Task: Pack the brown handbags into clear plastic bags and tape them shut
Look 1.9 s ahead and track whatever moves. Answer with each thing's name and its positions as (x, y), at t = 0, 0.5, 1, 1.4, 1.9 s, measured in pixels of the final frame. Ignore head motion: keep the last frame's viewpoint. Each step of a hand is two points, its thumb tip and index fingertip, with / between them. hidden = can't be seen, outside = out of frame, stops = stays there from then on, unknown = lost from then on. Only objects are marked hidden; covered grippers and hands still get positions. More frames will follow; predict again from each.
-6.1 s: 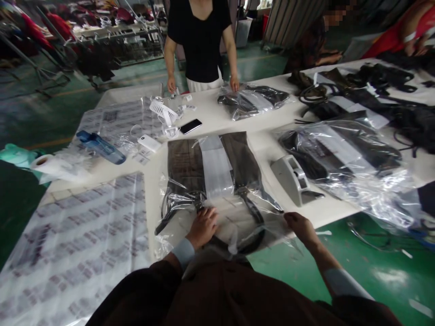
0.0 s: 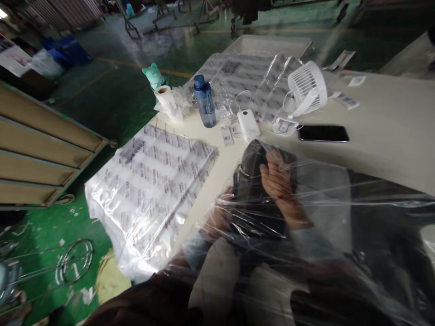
brown handbag with white paper band: (326, 213) (324, 213) (319, 220) (316, 222) (355, 266)
clear plastic bag: (306, 240) (305, 248) (297, 260) (287, 266) (317, 317)
right hand: (256, 170)/(263, 164) (239, 182)/(248, 167) (227, 217)/(227, 197) (258, 254)/(267, 233) outside

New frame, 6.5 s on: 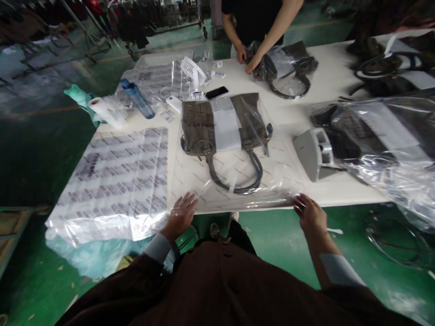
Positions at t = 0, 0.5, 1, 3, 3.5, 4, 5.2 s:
strip of clear tape: hidden hidden hidden hidden hidden (335, 192) (247, 207)
left hand: (192, 211)/(198, 202) (184, 212)/(172, 200) (184, 213)/(185, 204) (236, 205)/(240, 206) stops
right hand: (302, 199)/(302, 195) (298, 200)/(313, 194) (311, 206)/(311, 203) unknown

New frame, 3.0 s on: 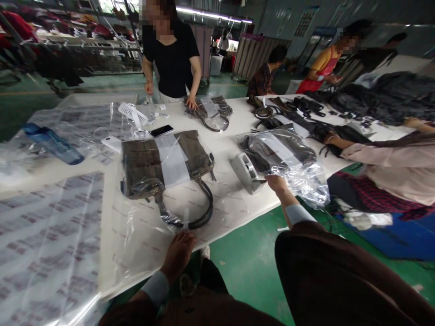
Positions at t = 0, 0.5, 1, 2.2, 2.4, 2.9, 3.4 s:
strip of clear tape: hidden hidden (265, 200) (204, 240) (201, 232) hidden hidden
left hand: (193, 243)/(197, 242) (193, 243)/(197, 242) (195, 243)/(197, 242) (194, 241)/(196, 241) (195, 241)/(195, 241) (188, 244)/(191, 241) (122, 272)/(118, 271)

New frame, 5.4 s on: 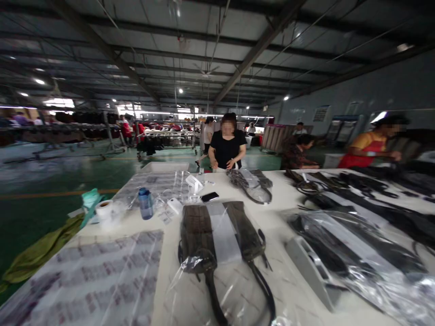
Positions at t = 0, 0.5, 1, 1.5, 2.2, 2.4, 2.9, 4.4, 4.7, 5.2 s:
clear plastic bag: hidden hidden (227, 281) (220, 277) (226, 267) (227, 262) (228, 256) (236, 263) (240, 263) (242, 263)

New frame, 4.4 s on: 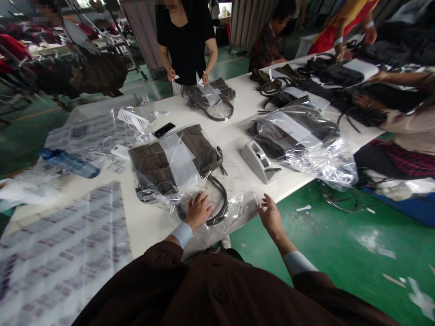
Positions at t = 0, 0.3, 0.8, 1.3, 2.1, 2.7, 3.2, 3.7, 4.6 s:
left hand: (212, 207)/(210, 198) (213, 209)/(212, 198) (213, 209)/(212, 198) (215, 211)/(215, 198) (232, 202)/(235, 208) (211, 200)/(213, 203) (190, 199)/(191, 190) (191, 194)/(193, 195) (199, 202)/(200, 199)
right hand: (258, 206)/(264, 195) (262, 198)/(259, 193) (257, 198)/(257, 191) (267, 199)/(267, 195) (241, 171)/(231, 175) (215, 169)/(214, 167) (203, 187)/(205, 189) (199, 192)/(199, 192) (197, 193)/(198, 194)

